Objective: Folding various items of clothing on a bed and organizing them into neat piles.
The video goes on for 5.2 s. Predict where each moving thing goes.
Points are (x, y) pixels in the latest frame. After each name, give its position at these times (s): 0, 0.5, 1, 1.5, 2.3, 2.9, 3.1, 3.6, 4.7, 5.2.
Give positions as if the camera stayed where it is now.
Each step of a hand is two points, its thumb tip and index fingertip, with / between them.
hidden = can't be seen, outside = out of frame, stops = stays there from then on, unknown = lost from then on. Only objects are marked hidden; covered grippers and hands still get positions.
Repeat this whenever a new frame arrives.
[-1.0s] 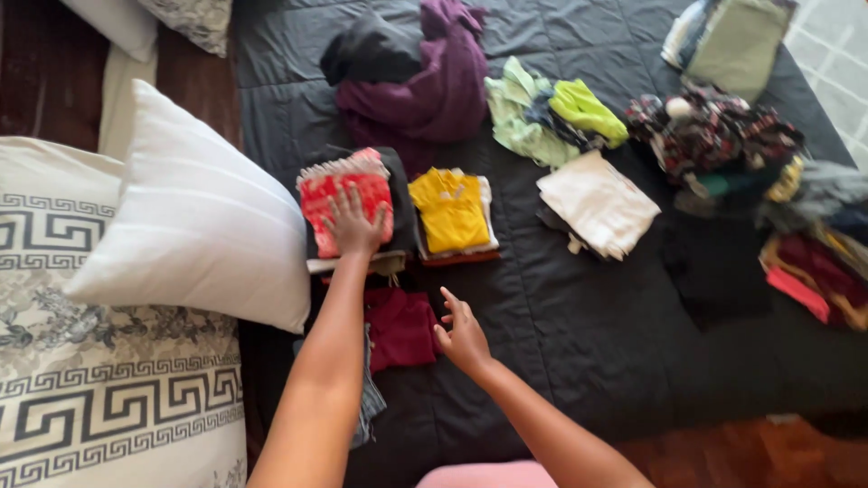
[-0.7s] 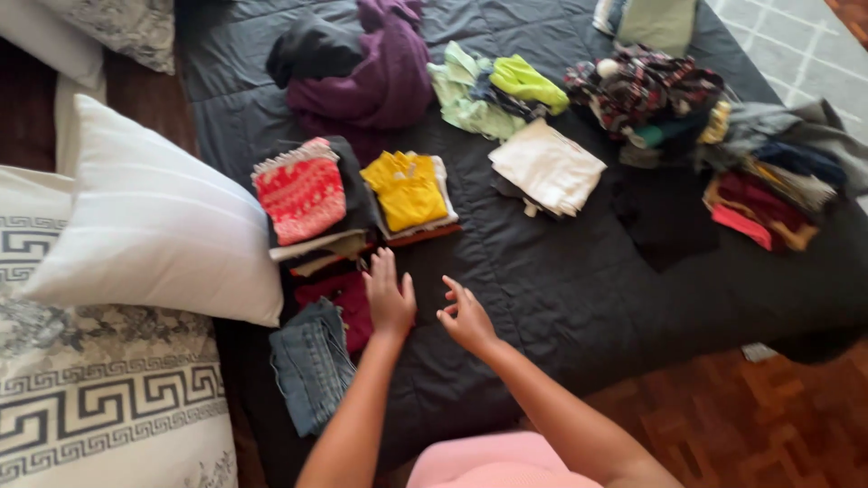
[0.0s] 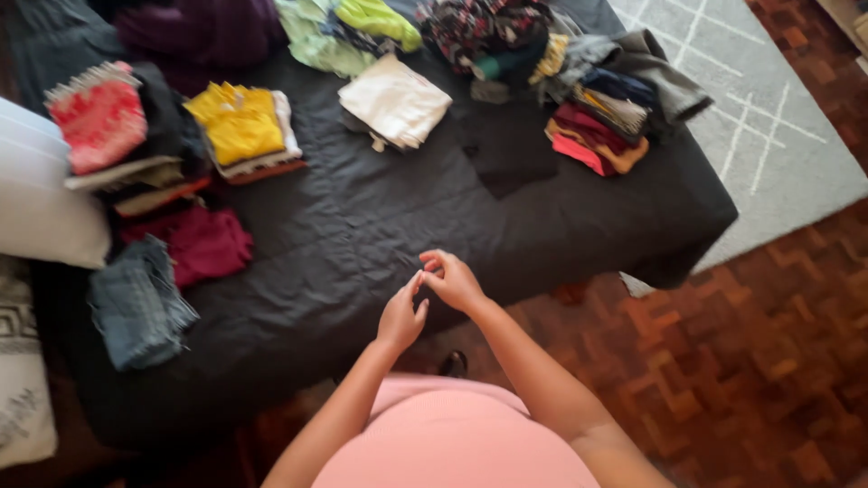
black folded garment: (507, 146) (507, 146) (507, 146) (543, 126) (539, 138) (568, 122) (547, 141) (522, 147) (436, 231) (340, 239)
left hand: (427, 301)/(419, 271) (492, 248)/(482, 240) (488, 162)/(461, 174) (557, 146)/(545, 117) (530, 141)/(509, 138) (521, 139)/(545, 126) (514, 157)/(535, 158) (500, 162)/(512, 148) (420, 264)/(424, 241) (306, 265)/(318, 255)
right hand: (424, 278)/(423, 259) (521, 276)/(518, 264) (567, 248)/(563, 241) (570, 138)/(573, 126) (552, 143)/(541, 142) (547, 147)/(547, 120) (546, 167)/(536, 166) (566, 169)/(563, 193) (458, 219)/(446, 226) (362, 231)/(358, 228)

